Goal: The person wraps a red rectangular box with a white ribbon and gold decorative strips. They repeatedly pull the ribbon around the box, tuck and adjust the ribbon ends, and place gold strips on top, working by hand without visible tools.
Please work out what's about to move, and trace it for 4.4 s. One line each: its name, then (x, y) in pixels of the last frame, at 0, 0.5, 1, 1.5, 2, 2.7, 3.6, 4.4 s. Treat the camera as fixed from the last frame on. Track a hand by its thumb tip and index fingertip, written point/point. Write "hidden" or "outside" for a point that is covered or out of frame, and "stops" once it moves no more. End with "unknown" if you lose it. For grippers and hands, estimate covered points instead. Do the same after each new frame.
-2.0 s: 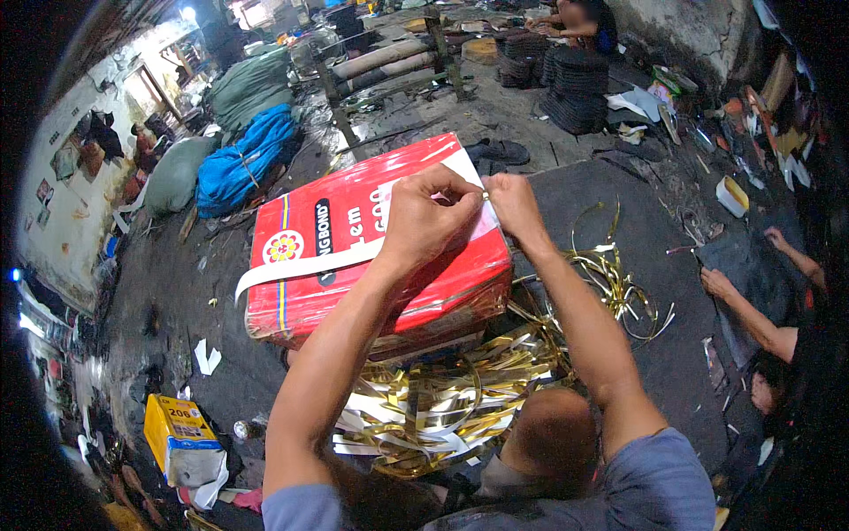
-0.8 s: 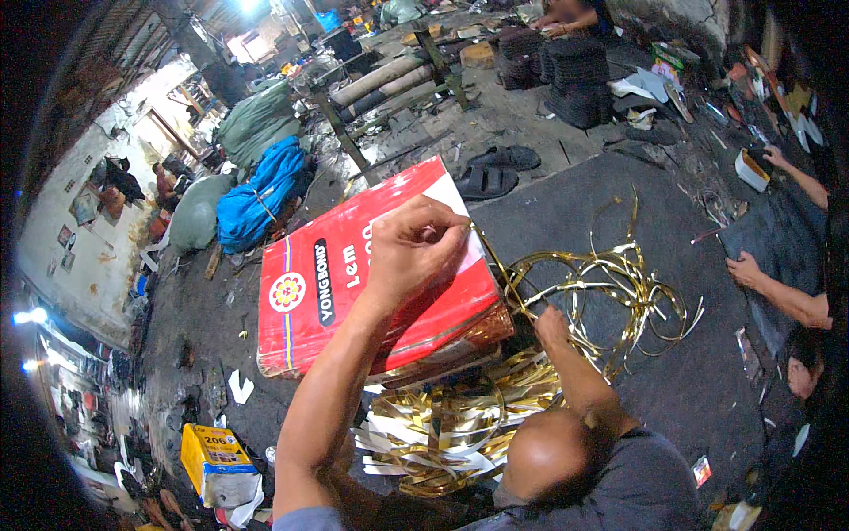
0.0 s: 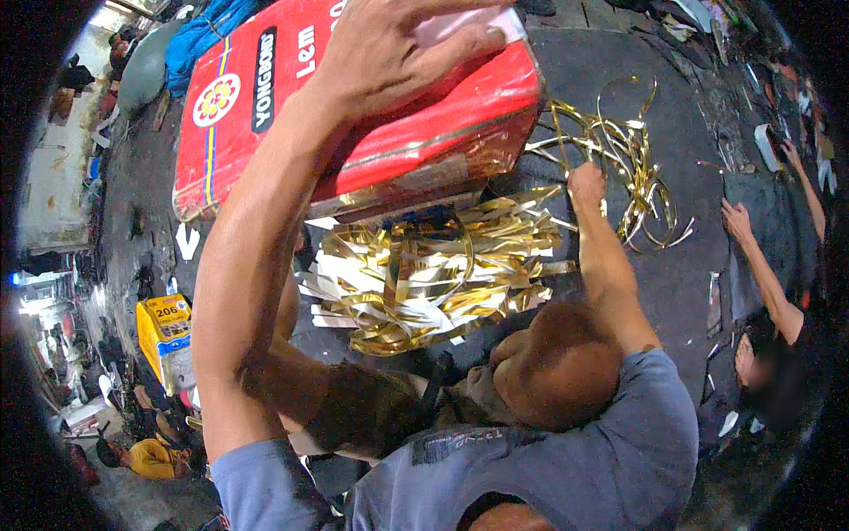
gold strip with white backing: hidden hidden (363, 209) (225, 149) (264, 112) (254, 108) (215, 125) (244, 123)
left hand: (495, 34)/outside (479, 36)/(504, 0) (325, 210)/(326, 234) (326, 33)/outside (455, 25)/(445, 9) (441, 32)/(434, 28) (409, 23)/(398, 28) (447, 8)/(446, 14)
right hand: (577, 170)/(582, 173) (471, 263)/(458, 255) (488, 200)/(479, 169) (433, 22)/outside (473, 23)/(475, 2) (455, 31)/(458, 21) (426, 7)/outside outside/(483, 17)

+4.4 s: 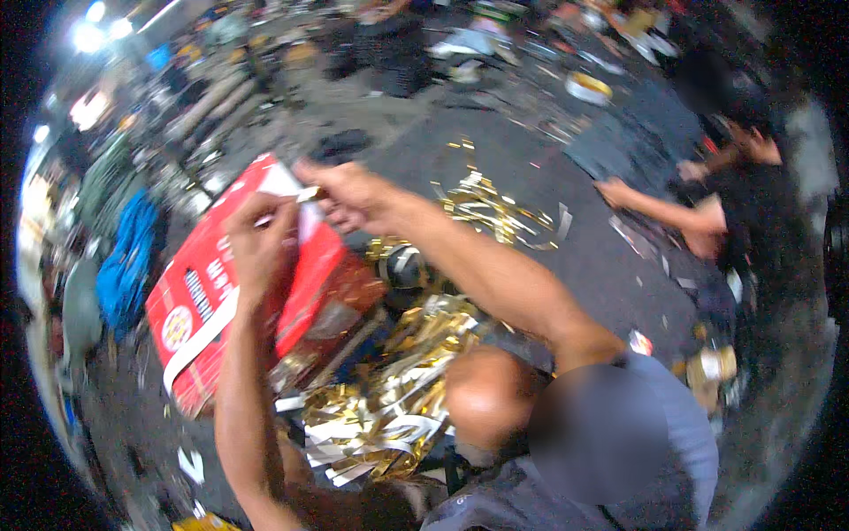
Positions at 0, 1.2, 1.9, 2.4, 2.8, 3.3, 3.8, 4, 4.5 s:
gold strip with white backing: (206, 335) (234, 304) (349, 237) (386, 246) hidden hidden hidden hidden hidden
left hand: (290, 205)/(292, 208) (303, 203)/(302, 203) (302, 208)/(301, 209) (306, 212)/(311, 200) (315, 207)/(318, 194) (327, 219)/(325, 195) (435, 311)/(430, 293) (422, 390)/(412, 375) (403, 397)/(380, 374)
right hand: (296, 161)/(313, 199) (354, 223)/(362, 231) (401, 270)/(405, 268) (421, 273)/(426, 267) (440, 254)/(447, 249) (473, 228)/(479, 228) (437, 398)/(438, 394) (440, 394)/(442, 391) (384, 368)/(390, 358)

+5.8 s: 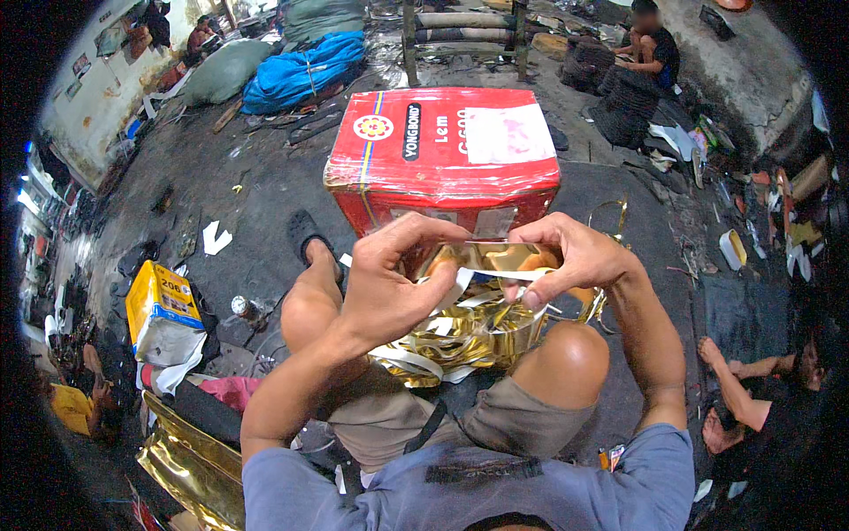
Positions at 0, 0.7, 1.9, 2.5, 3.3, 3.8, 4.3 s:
gold strip with white backing: (488, 263) (482, 275) (404, 145) (410, 136) (406, 140) (408, 147) (410, 152)
left hand: (447, 262)/(455, 229) (436, 295)/(445, 255) (527, 146)/(521, 137) (530, 149)/(526, 145) (531, 139)/(528, 136) (546, 138)/(543, 140) (538, 140)/(536, 143)
right hand: (524, 308)/(504, 279) (549, 337)/(549, 266) (533, 145)/(540, 133) (543, 150)/(543, 140) (546, 132)/(550, 149) (565, 138)/(557, 155) (546, 120)/(548, 135)

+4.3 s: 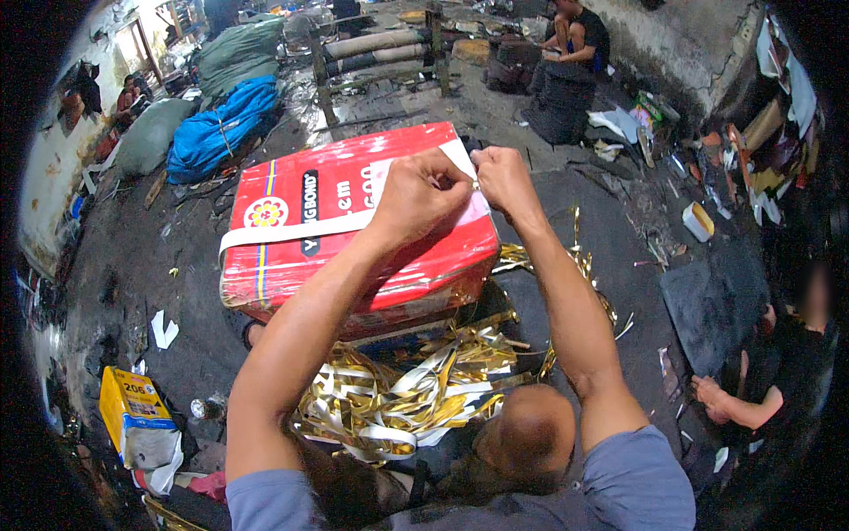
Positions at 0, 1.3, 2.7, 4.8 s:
gold strip with white backing: (316, 228) (462, 252) hidden hidden
left hand: (463, 183)/(460, 187) (458, 188)/(459, 190) (465, 209)/(473, 171) (423, 192)/(423, 183)
right hand: (470, 150)/(477, 166) (470, 306)/(473, 309) (528, 303)/(547, 295) (439, 189)/(443, 180)

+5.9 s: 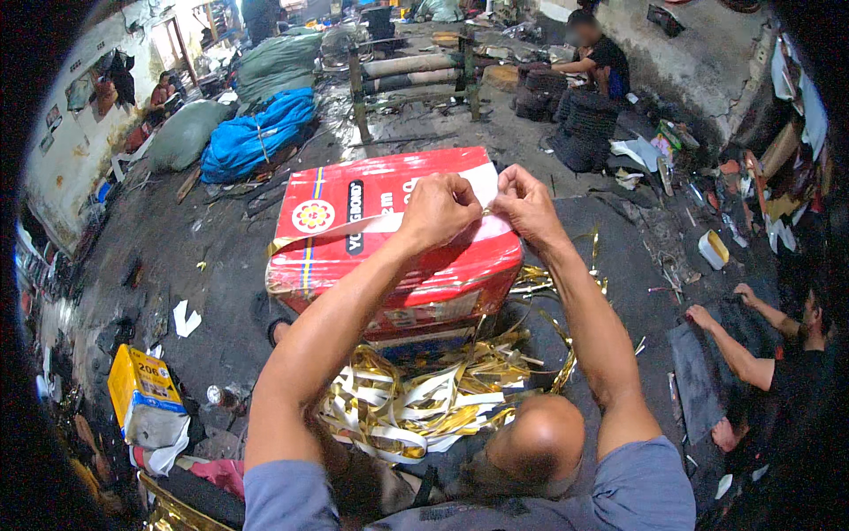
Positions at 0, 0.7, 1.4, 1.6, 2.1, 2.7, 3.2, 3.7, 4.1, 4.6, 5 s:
gold strip with white backing: (348, 231) (354, 239) (357, 234) (359, 233) (369, 229) (479, 257) (501, 277) (516, 250) (525, 261) (517, 255) (540, 283)
left hand: (476, 208)/(471, 208) (493, 203)/(491, 205) (490, 204)/(489, 205) (492, 205)/(489, 203) (489, 204)/(489, 202) (479, 204)/(481, 203) (492, 202)/(496, 200) (491, 209)/(489, 205) (492, 215)/(491, 209) (482, 221)/(489, 214) (508, 222)/(512, 198)
right hand: (491, 201)/(498, 190) (508, 197)/(514, 207) (498, 178)/(497, 190) (499, 180)/(498, 197) (492, 232)/(491, 245) (487, 298)/(488, 304) (513, 308)/(508, 318) (493, 164)/(494, 180) (496, 172)/(503, 184) (483, 183)/(492, 190) (561, 215)/(572, 221)

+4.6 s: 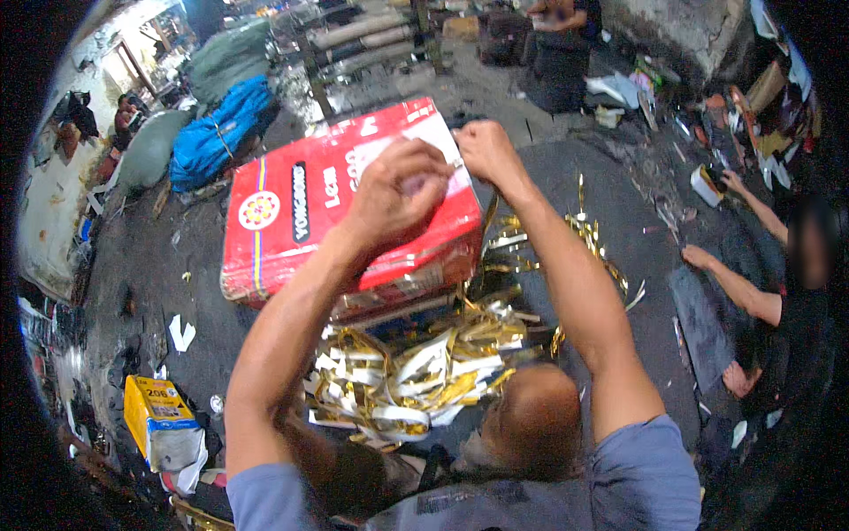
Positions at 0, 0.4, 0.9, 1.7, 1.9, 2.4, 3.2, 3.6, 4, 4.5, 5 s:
gold strip with white backing: (491, 212) (526, 236) hidden hidden hidden hidden hidden hidden hidden hidden hidden
gold strip with white backing: hidden hidden hidden (422, 350) (413, 327) (448, 444) (453, 305) (499, 317) (461, 368) (511, 314) (428, 390)
left hand: (440, 182)/(447, 172) (469, 179)/(472, 151) (454, 186)/(462, 154) (424, 391)/(432, 380) (431, 471)/(439, 465) (465, 469)/(473, 382) (415, 435)/(424, 426) (402, 475)/(404, 454) (451, 425)/(462, 419) (436, 441)/(442, 443) (406, 411)/(411, 387)
right hand: (444, 137)/(456, 143) (539, 161)/(552, 166) (453, 378)/(450, 371) (422, 344)/(420, 351) (434, 280)/(442, 297) (471, 450)/(470, 416) (543, 50)/(552, 63) (574, 133)/(576, 140) (492, 247)/(506, 245) (571, 158)/(578, 166) (446, 368)/(436, 338)

